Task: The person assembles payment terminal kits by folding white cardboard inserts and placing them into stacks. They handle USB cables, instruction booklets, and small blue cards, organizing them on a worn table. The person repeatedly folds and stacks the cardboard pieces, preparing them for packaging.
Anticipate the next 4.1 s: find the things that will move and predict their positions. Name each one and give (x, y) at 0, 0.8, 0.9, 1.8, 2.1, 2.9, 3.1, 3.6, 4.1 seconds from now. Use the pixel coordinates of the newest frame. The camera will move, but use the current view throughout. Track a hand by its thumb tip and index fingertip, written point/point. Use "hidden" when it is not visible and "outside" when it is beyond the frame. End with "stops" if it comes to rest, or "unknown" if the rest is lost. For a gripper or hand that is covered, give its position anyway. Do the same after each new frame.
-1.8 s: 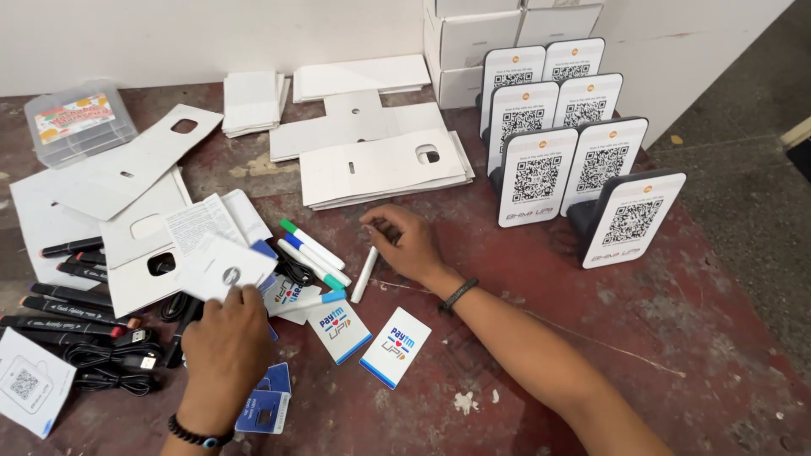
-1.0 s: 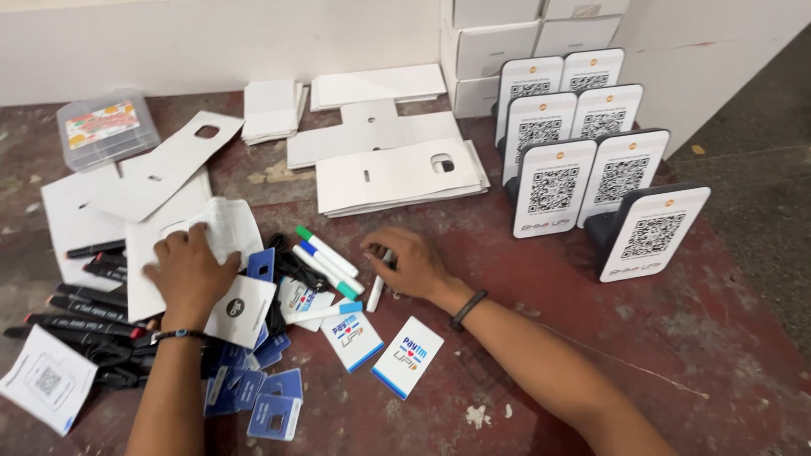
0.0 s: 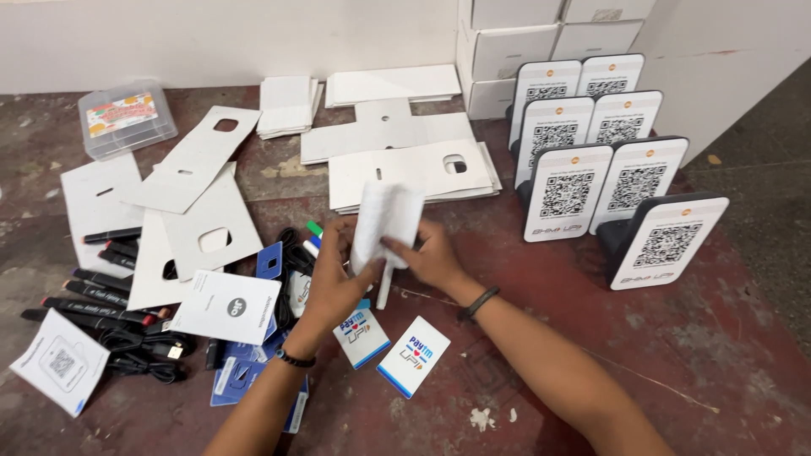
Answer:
folded instruction leaflet: (387, 225) (378, 210) (377, 222) (291, 241) (195, 266) (134, 293) stops
white die-cut cardboard inserts: (193, 162) (193, 162) (193, 162) (193, 162) (193, 162) (196, 149) (209, 152) (180, 128) (349, 194)
left hand: (376, 263)/(357, 226) (351, 249)/(350, 245) (359, 252)/(358, 241) (289, 254)/(279, 250) (178, 234)/(127, 235) (237, 193)/(175, 179) (229, 200)/(202, 184) (149, 181)/(141, 177) (336, 219)/(333, 209)
right hand: (386, 241)/(385, 232) (421, 203)/(418, 202) (415, 207)/(407, 200) (385, 246)/(378, 235) (386, 245)/(380, 235) (381, 243)/(375, 234) (381, 245)/(373, 236) (380, 248)/(376, 243) (400, 229)/(394, 207)

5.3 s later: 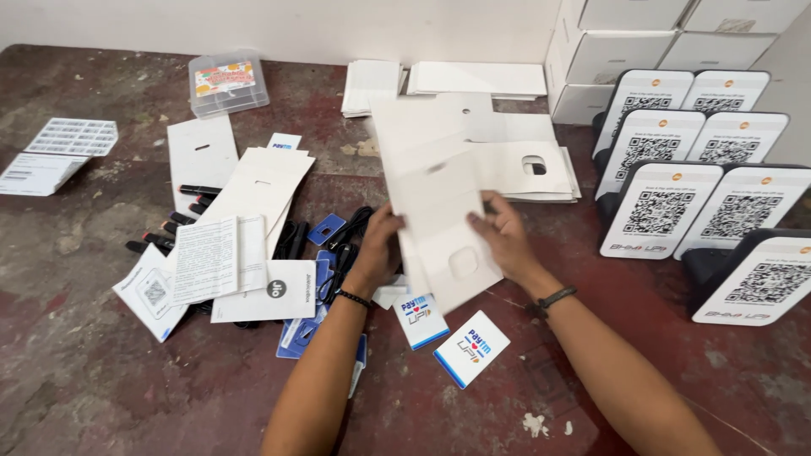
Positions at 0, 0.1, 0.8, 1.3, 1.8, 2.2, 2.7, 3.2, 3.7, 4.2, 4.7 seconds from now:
white die-cut cardboard inserts: (437, 200) (454, 177) (405, 184) (443, 163) (436, 224) (451, 246) (460, 262) (456, 254) (487, 207) (517, 238) (469, 196)
left hand: (404, 220)/(418, 199) (424, 238)/(429, 202) (407, 208)/(414, 199) (424, 225)/(418, 206) (405, 232)/(397, 212) (410, 229)/(409, 213) (450, 263)/(453, 244) (447, 254)/(452, 247) (425, 220)/(455, 216) (443, 236)/(450, 211) (385, 199)/(380, 182)
right hand: (468, 217)/(466, 201) (488, 201)/(486, 188) (459, 236)/(455, 210) (503, 202)/(505, 190) (523, 199)/(504, 194) (568, 181)/(513, 155) (490, 206)/(492, 188) (488, 202)/(488, 194) (541, 187)/(538, 167) (570, 193)/(546, 177) (567, 174)/(541, 159)

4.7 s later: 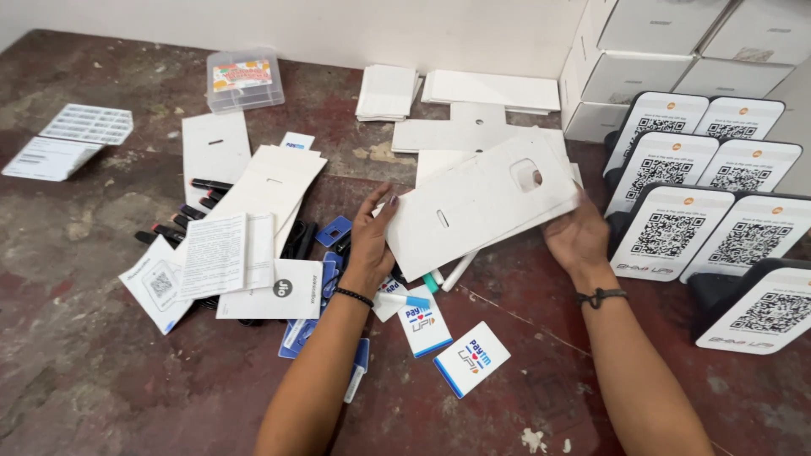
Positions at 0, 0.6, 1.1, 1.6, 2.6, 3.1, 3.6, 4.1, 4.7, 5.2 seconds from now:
white die-cut cardboard inserts: (482, 203) (488, 189) (488, 180) (502, 168) (496, 166) (499, 171) (504, 174) (503, 175) stops
left hand: (397, 200)/(393, 183) (424, 221)/(403, 177) (421, 220)/(395, 174) (429, 187)/(415, 159) (436, 188)/(414, 163) (441, 192)/(418, 167) (451, 199)/(420, 167) (454, 229)/(424, 146) (424, 211)/(437, 151) (428, 216)/(440, 153)
right hand: (581, 187)/(555, 171) (556, 195)/(577, 172) (562, 193)/(573, 175) (566, 185)/(589, 164) (558, 191)/(583, 159) (552, 194)/(579, 165) (559, 192)/(587, 173) (556, 189)/(583, 170) (566, 193)/(589, 171) (541, 198)/(552, 185)

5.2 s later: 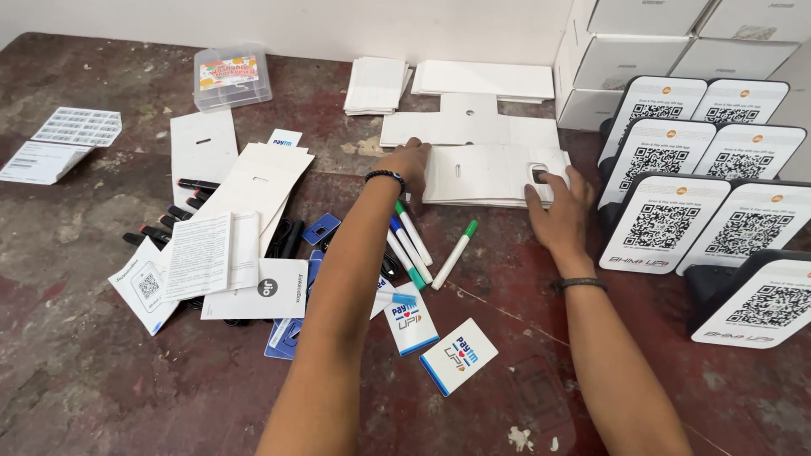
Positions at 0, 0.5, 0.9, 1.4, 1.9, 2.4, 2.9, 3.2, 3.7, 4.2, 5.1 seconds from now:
white Jio booklet: (258, 291) (258, 291) (258, 291) (258, 291) (258, 291) (258, 291) (279, 298) (281, 300) (280, 296) (292, 290) (266, 283)
folded instruction leaflet: (212, 256) (212, 256) (212, 256) (212, 256) (212, 256) (212, 256) (181, 262) (184, 263) (199, 239) (211, 235) (224, 237)
white die-cut cardboard inserts: (495, 174) (496, 174) (473, 185) stops
white die-cut cardboard inserts: (253, 193) (253, 193) (253, 193) (253, 193) (253, 193) (253, 193) (253, 193) (253, 193) (260, 173) (472, 133) (561, 171)
left hand: (414, 215)/(426, 150) (420, 215)/(412, 137) (403, 251)/(388, 213) (398, 248)/(391, 234) (394, 248)/(389, 234) (396, 252)/(395, 231) (289, 234)/(253, 216) (287, 238)/(250, 219) (282, 235)/(266, 204) (299, 219)/(297, 204) (423, 208)/(413, 179)
right hand: (530, 193)/(541, 179) (544, 187)/(548, 182) (543, 188)/(547, 183) (546, 190)/(550, 173) (548, 196)/(552, 178) (535, 194)/(542, 188) (483, 211)/(478, 195) (308, 224)/(303, 198) (279, 190)/(302, 176) (475, 168)/(476, 165) (543, 206)/(571, 181)

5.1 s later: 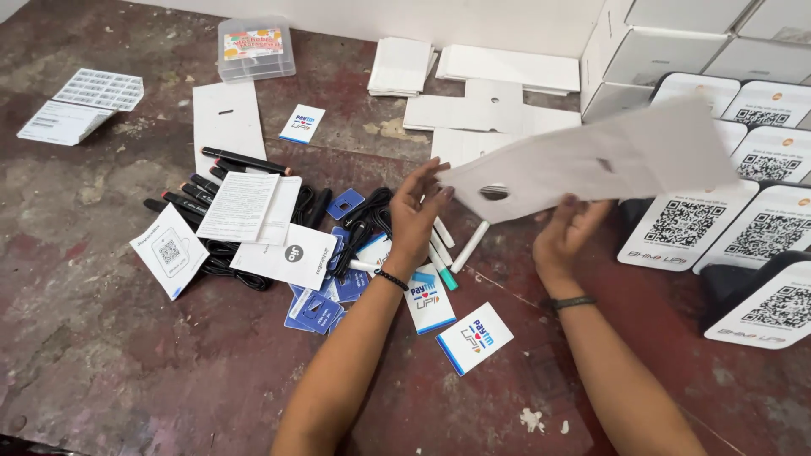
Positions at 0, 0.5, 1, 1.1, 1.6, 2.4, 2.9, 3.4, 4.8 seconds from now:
white die-cut cardboard inserts: (589, 162) (536, 140) (481, 114) (473, 129) (430, 144) (510, 150) (506, 154) (507, 157) (515, 150)
left hand: (448, 192)/(439, 162) (448, 192)/(450, 189) (436, 189)/(446, 181) (446, 197)/(451, 181) (452, 197)/(464, 188) (427, 182)/(432, 175) (429, 183)/(432, 175) (432, 181)/(427, 167) (453, 184)/(422, 142)
right hand: (570, 196)/(599, 173) (517, 198)/(535, 163) (484, 211)/(483, 195) (497, 210)/(499, 188) (519, 208)/(518, 191) (578, 176)/(593, 167) (576, 177)/(588, 163) (583, 175)/(602, 151) (574, 178)/(600, 168)

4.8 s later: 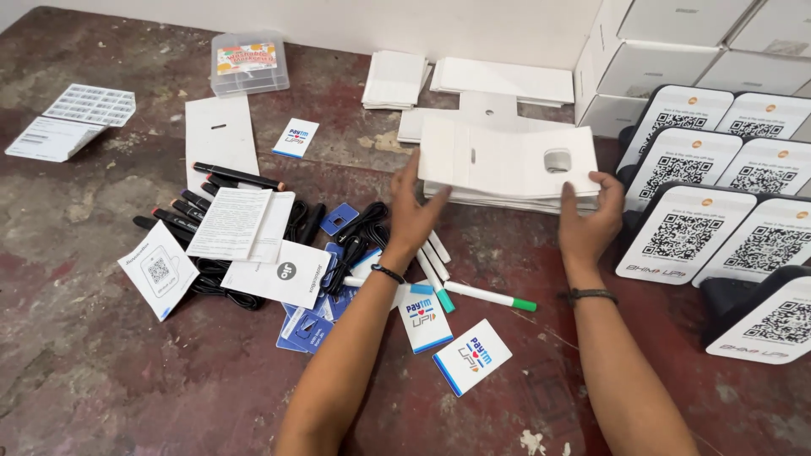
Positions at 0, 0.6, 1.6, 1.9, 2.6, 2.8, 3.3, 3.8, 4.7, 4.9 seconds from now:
white die-cut cardboard inserts: (507, 157) (507, 163) (502, 168) stops
white marker with green cap: (489, 296) (489, 296) (489, 296) (489, 296) (489, 296) (489, 296) (489, 296) (489, 296) (462, 289) hidden
left hand: (446, 191)/(414, 149) (449, 198)/(419, 151) (435, 196)/(418, 165) (432, 192)/(418, 167) (419, 187)/(413, 172) (417, 189)/(415, 174) (433, 196)/(428, 176) (429, 192)/(425, 171) (343, 224)/(330, 207) (343, 224)/(330, 210)
right hand: (566, 184)/(592, 174) (567, 186)/(594, 175) (527, 200)/(556, 180) (523, 199)/(553, 183) (524, 212)/(546, 176) (528, 210)/(548, 176) (527, 213)/(552, 179) (538, 200)/(562, 166) (446, 259)/(437, 231) (408, 298)/(392, 264)

